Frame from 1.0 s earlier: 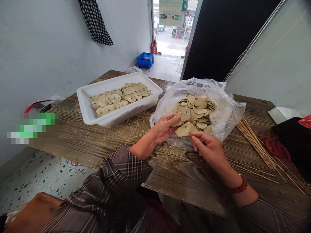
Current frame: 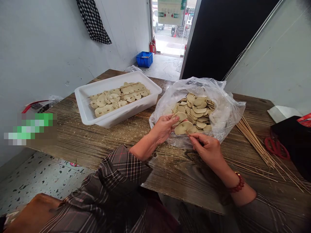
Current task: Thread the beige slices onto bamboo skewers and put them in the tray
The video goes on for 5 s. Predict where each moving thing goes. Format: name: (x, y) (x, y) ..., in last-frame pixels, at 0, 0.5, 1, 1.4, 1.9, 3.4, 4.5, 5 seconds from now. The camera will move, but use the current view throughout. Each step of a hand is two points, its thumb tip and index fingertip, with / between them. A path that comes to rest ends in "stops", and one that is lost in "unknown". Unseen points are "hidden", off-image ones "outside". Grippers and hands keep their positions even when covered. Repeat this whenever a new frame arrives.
bamboo skewer with beige slices: (183, 126) (186, 129) (199, 115) (200, 116) (198, 116) (183, 124) stops
beige oval slice: (179, 118) (184, 121) (198, 111) (198, 111) (197, 112) (182, 121) stops
beige oval slice: hidden hidden hidden hidden (178, 118) (168, 107) (170, 108) (173, 108)
left hand: (182, 117)/(186, 117) (187, 120)/(189, 122) (179, 119)/(180, 118) (179, 125)/(183, 119) (179, 122)/(181, 120) (168, 106)/(165, 105) (170, 108)/(167, 107) (174, 111)/(171, 110)
right hand: (191, 138)/(187, 139) (191, 137)/(188, 140) (206, 127)/(201, 129) (204, 128)/(200, 129) (204, 128)/(199, 128) (193, 138)/(189, 137) stops

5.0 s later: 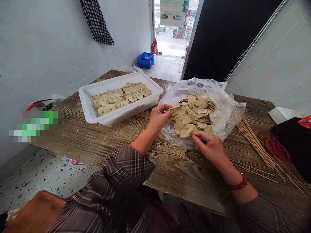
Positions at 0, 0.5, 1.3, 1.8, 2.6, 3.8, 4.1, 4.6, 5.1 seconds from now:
beige oval slice: (174, 108) (173, 109) (175, 111) (177, 111) (179, 112) (175, 109) (175, 109) (177, 109) (178, 108)
left hand: (175, 111)/(173, 110) (173, 108)/(169, 108) (174, 110)/(170, 110) (174, 111)/(171, 110) (180, 114)/(178, 113) (179, 109)/(183, 110) (180, 109)/(185, 110) (185, 115)/(189, 114) (188, 117)/(192, 118)

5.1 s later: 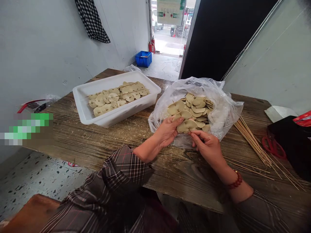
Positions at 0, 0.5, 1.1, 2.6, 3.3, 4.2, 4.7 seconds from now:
bamboo skewer with beige slices: (183, 120) (185, 120) (181, 121) (204, 108) (199, 109) (198, 111) (197, 112)
beige oval slice: (182, 116) (185, 117) (180, 120) (203, 108) (199, 108) (198, 110) (197, 111)
beige oval slice: (176, 107) (177, 107) (175, 110) (200, 98) (197, 99) (195, 101) (195, 102)
left hand: (186, 117)/(190, 117) (185, 116)/(189, 118) (176, 109)/(179, 108) (178, 121)/(180, 121) (189, 134)/(191, 130) (177, 115)/(177, 114) (177, 125)/(178, 127)
right hand: (191, 134)/(188, 135) (192, 134)/(190, 137) (190, 135)/(187, 139) (209, 124)/(204, 125) (206, 125)/(201, 125) (204, 127)/(201, 127) (203, 127)/(199, 128)

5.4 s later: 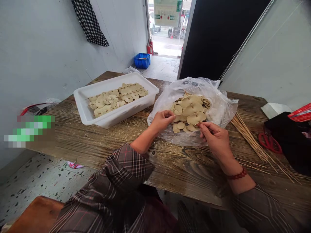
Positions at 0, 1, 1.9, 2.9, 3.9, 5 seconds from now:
bamboo skewer with beige slices: (194, 110) (178, 120) stops
beige oval slice: (193, 109) (178, 121) stops
beige oval slice: (191, 101) (173, 115) stops
small beige slice: (179, 118) (163, 104) (166, 107) (167, 107) (169, 107) (170, 109)
left hand: (177, 118)/(175, 119) (163, 104)/(162, 104) (168, 107)/(166, 106) (166, 107)/(165, 106) (168, 109)/(168, 103) (171, 107)/(175, 108)
right hand: (200, 125)/(196, 126) (190, 134)/(187, 136) (190, 134)/(187, 136) (191, 134)/(187, 135) (190, 133)/(187, 135) (188, 133)/(186, 135)

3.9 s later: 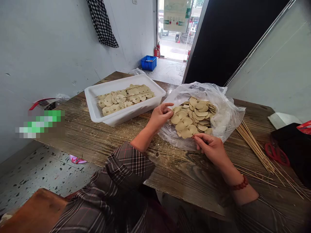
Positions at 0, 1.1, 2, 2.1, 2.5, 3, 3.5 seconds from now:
left hand: (174, 112)/(174, 106) (177, 109)/(181, 111) (178, 107)/(181, 109) (178, 108)/(182, 110) (179, 108)/(183, 110) (186, 119)/(187, 115) (186, 118)/(186, 115)

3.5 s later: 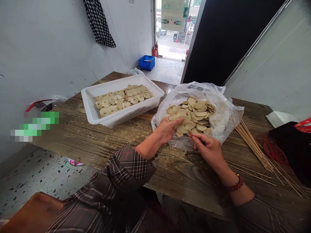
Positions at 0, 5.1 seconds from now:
bamboo skewer with beige slices: (181, 121) (122, 106)
right hand: (193, 137)/(188, 137) (139, 100)/(140, 104)

